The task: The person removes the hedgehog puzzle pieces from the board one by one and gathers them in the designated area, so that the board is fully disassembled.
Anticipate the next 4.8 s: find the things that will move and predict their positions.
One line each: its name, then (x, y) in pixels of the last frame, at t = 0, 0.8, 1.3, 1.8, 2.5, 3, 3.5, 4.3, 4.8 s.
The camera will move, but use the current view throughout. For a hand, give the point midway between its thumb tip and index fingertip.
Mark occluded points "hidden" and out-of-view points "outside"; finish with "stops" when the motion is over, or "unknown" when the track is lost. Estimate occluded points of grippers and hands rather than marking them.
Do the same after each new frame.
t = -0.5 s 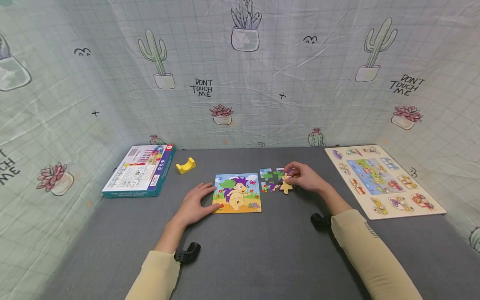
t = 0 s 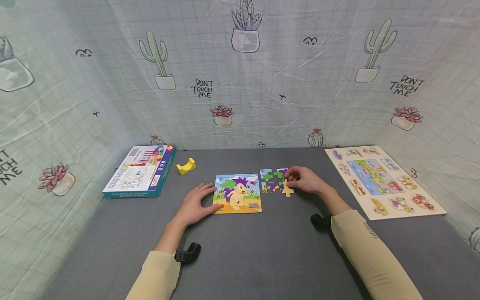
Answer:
right hand: (285, 182) (283, 187) (284, 185) (275, 179) (248, 184) (245, 191) (245, 193) (245, 189) (246, 186)

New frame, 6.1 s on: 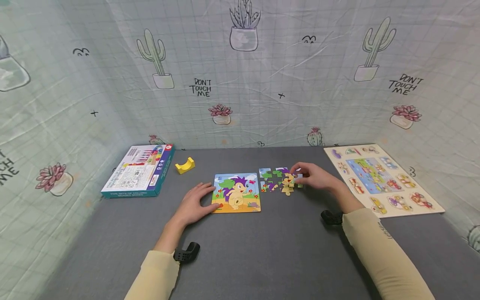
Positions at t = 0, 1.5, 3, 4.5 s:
blue-green flower edge puzzle piece: (294, 180) (300, 185) stops
right hand: (291, 178) (300, 183) (247, 172) (219, 202)

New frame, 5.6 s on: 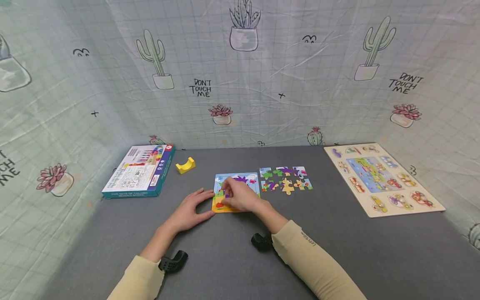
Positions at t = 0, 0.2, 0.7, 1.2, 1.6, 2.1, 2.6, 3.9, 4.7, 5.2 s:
corner puzzle piece with red apples: (220, 202) (220, 202) (222, 200) (231, 195) (249, 196) (267, 198) (271, 200) stops
right hand: (220, 197) (220, 196) (220, 192) (230, 187) (248, 189) (267, 192) (269, 194) (263, 189) (237, 192) (237, 198)

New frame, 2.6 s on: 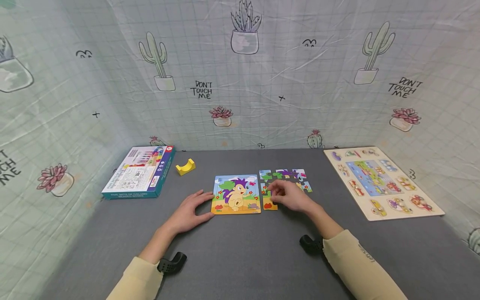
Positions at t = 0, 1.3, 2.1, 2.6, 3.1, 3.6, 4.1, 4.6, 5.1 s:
orange hedgehog feet puzzle piece: (235, 206) (235, 206) (235, 206) (236, 205) (235, 205) (236, 205) (235, 203) (235, 199) (243, 194)
right hand: (268, 196) (262, 191) (237, 193) (237, 199) (237, 202) (237, 204) (238, 200) (239, 196) (248, 189)

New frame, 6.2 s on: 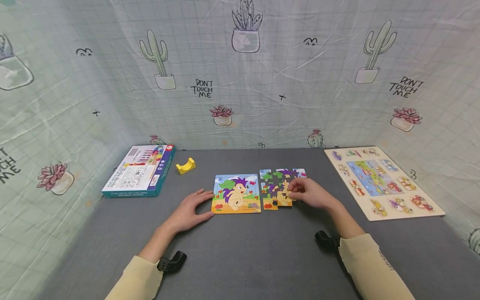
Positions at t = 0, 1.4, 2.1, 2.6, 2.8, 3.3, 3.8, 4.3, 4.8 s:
right hand: (287, 194) (292, 198) (290, 200) (281, 192) (272, 191) (250, 193) (245, 198) (246, 201) (247, 197)

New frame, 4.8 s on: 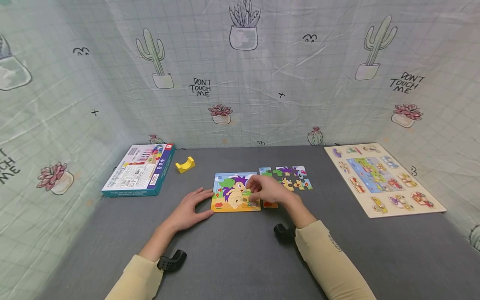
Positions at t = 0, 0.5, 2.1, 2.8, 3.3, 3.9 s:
corner puzzle piece with gray stones: (251, 198) (251, 199) (301, 194) (310, 199) (309, 199) hidden
right hand: (247, 195) (247, 193) (299, 187) (308, 192) (307, 195) unknown

